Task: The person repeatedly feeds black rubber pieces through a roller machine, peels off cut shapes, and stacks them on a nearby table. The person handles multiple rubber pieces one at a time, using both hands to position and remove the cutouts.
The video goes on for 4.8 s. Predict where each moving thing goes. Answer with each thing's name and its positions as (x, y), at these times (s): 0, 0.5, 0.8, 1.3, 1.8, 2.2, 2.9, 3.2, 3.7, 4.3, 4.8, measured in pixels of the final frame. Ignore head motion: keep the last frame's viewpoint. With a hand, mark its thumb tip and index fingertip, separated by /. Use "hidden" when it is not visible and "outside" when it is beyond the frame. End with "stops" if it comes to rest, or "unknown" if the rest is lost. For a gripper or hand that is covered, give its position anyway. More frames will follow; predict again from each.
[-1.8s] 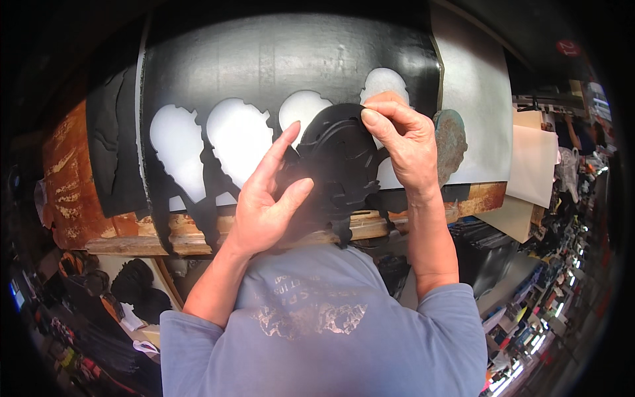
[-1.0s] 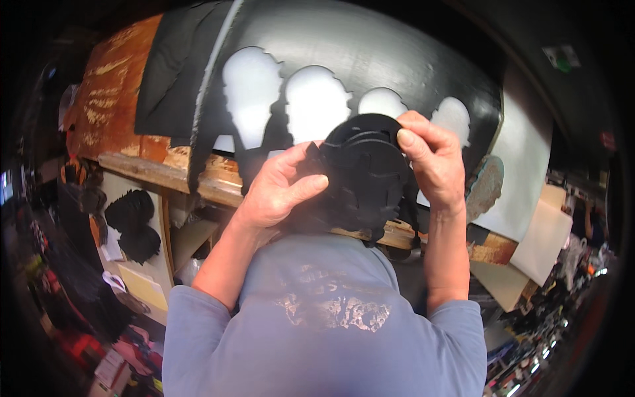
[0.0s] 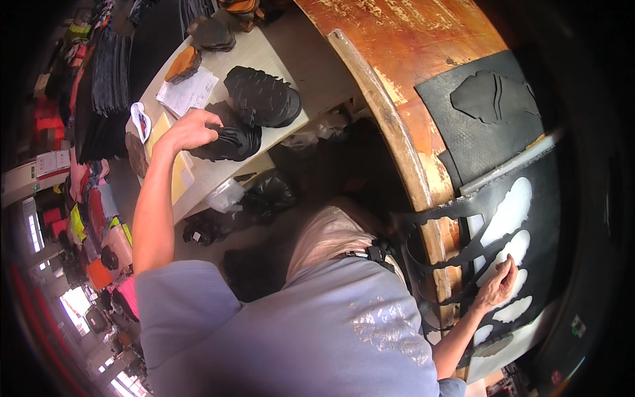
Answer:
sole-shaped metal cutting die: (493, 346) (493, 346) (493, 346) (497, 340) (500, 346) (533, 284) (524, 210) (528, 205) (525, 199) (517, 187) hidden
large black rubber sheet: (516, 236) (516, 236) (516, 236) (516, 236) (509, 254) (507, 240) (523, 244) (523, 244) (523, 244) (504, 260) (496, 257)
left hand: (211, 136)/(218, 130) (207, 127)/(212, 105) (375, 180)/(384, 178) (507, 275)/(501, 257) (487, 275)/(488, 267) (455, 308)/(457, 302) (486, 193)/(506, 179) (493, 194)/(518, 184) (495, 185)/(511, 183) (458, 243)/(453, 239) (482, 240)/(471, 231)
right hand: (506, 263)/(507, 256) (500, 265)/(501, 258) (506, 266)/(507, 260) (494, 325)/(500, 343) (490, 339)/(507, 343) (509, 292)/(543, 270) (488, 224)/(525, 205) (486, 221)/(540, 211) (490, 224)/(526, 207) (546, 365)/(545, 356) (492, 316)/(484, 319)

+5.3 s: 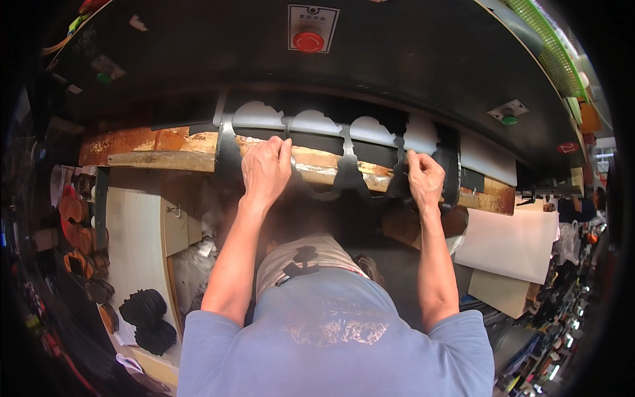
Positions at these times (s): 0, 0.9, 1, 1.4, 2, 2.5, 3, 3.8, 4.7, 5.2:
sole-shaped metal cutting die: hidden (336, 76) (334, 87) (328, 84) hidden hidden (315, 88) (367, 90) hidden hidden
large black rubber sheet: (335, 129) (335, 88) (335, 88) (351, 102) (347, 130) (347, 132) (344, 115) (343, 103) (347, 128) (354, 132)
left hand: (288, 141)/(278, 154) (255, 105)/(253, 82) (254, 103)/(254, 80) (292, 164)/(292, 155) (290, 138)/(280, 140) (284, 128)/(273, 140) (267, 130)/(270, 126) (281, 103)/(286, 88) (312, 138)/(308, 132) (335, 131)/(319, 141)
right hand: (410, 151)/(410, 165) (325, 110)/(331, 70) (323, 122)/(327, 87) (342, 100)/(355, 71) (435, 143)/(430, 154) (402, 156)/(409, 168) (377, 136)/(387, 125) (358, 129)/(369, 96) (455, 132)/(449, 137) (397, 159)/(402, 165)

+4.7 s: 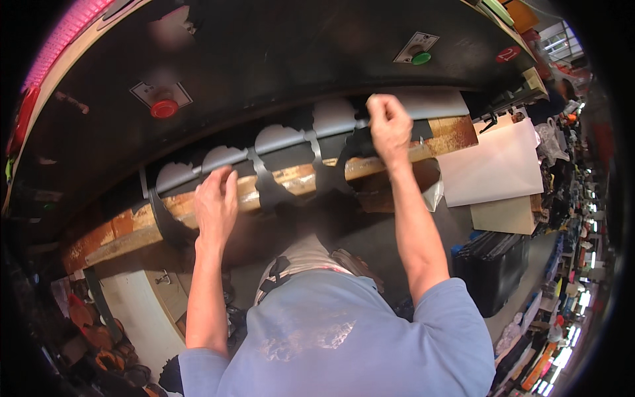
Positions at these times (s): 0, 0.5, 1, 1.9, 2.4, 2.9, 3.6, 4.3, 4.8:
sole-shaped metal cutting die: hidden hidden (260, 108) (298, 87) (302, 82) hidden hidden (303, 92) (344, 77)
large black rubber sheet: (263, 149) (273, 148) (256, 139) (254, 120) (256, 131) (262, 153) (268, 147) (269, 131) (269, 131)
left hand: (235, 175)/(230, 170) (253, 157)/(245, 172) (254, 180)/(249, 194) (228, 133)/(229, 121) (260, 193)/(256, 188) (247, 162)/(242, 158) (245, 175)/(248, 163) (239, 108)/(239, 92) (241, 112)/(244, 98)
right hand: (371, 100)/(369, 107) (326, 153)/(334, 156) (322, 136)/(328, 120) (303, 125)/(302, 83) (362, 62)/(369, 60) (367, 123)/(371, 128) (374, 139)/(385, 135) (278, 113)/(298, 76) (380, 116)/(351, 102)

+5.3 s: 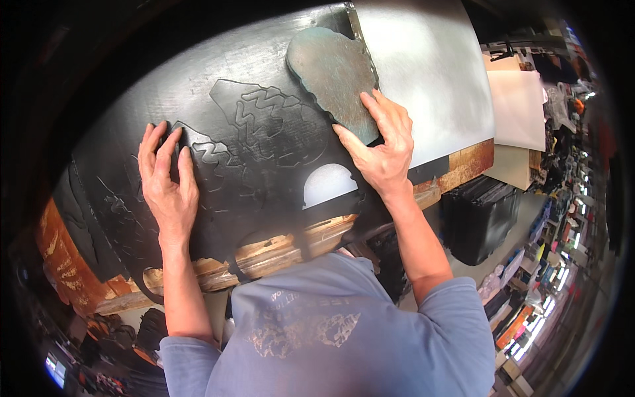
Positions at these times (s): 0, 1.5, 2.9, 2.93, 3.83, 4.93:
sole-shaped metal cutting die: (334, 81) hidden (338, 88) (334, 88) (401, 113) (401, 113)
large black rubber sheet: (233, 144) (250, 162) (232, 159) stops
bunch of black rubber cutouts: (119, 213) (119, 213) (119, 213) (119, 213) (119, 213) (139, 235)
left hand: (181, 151)/(179, 131) (258, 212)/(251, 219) (219, 250)/(214, 247) (191, 244)/(180, 241) (133, 235)/(120, 235) (114, 224)/(120, 214)
right hand: (341, 130)/(364, 98) (402, 137)/(404, 133) (329, 112)/(333, 60) (333, 111)/(337, 60) (130, 203)/(120, 183) (126, 202)/(118, 172)

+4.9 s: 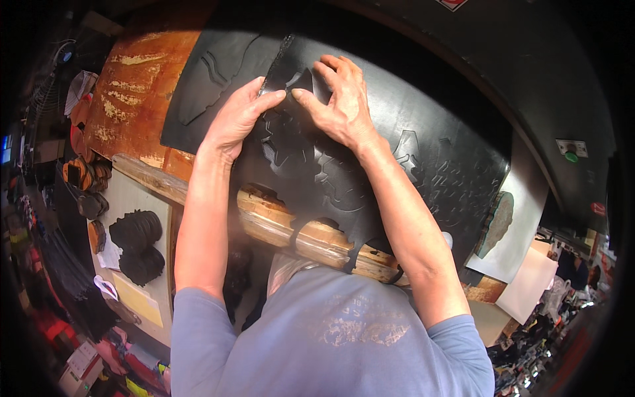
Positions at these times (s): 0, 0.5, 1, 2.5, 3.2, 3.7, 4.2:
bunch of black rubber cutouts: (289, 129) (356, 133) (353, 162) (411, 187) (443, 224) (453, 185) (462, 191)
left hand: (279, 94)/(283, 95) (254, 114)/(261, 100) (329, 122)/(316, 108) (386, 150)/(374, 139) (372, 159)/(360, 137) (423, 157)/(416, 155) (434, 155)/(437, 144)
right hand: (298, 95)/(318, 68) (379, 139)/(396, 119) (355, 129)/(363, 114) (405, 154)/(413, 139) (439, 219)/(450, 206) (440, 160)/(450, 143) (440, 174)/(454, 153)

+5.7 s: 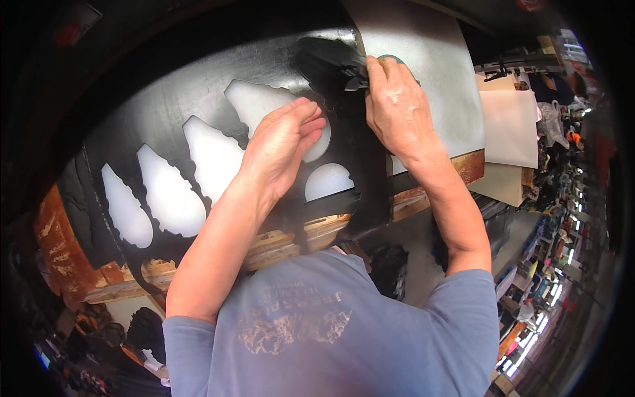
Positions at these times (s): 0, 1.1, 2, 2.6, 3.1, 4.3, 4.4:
bunch of black rubber cutouts: (335, 67) (373, 49) (284, 174) (294, 169) (262, 174) (169, 344) (169, 344)
left hand: (312, 98)/(312, 102) (311, 118)/(304, 105) (239, 199)/(249, 150) (242, 227)/(228, 204) (225, 241)/(212, 212) (186, 350)/(188, 347) (187, 352)/(190, 351)
right hand: (373, 89)/(370, 76) (402, 76)/(397, 71) (298, 185)/(281, 113) (286, 193)/(262, 170) (266, 188)/(253, 142) (227, 118)/(229, 110) (220, 135)/(219, 129)

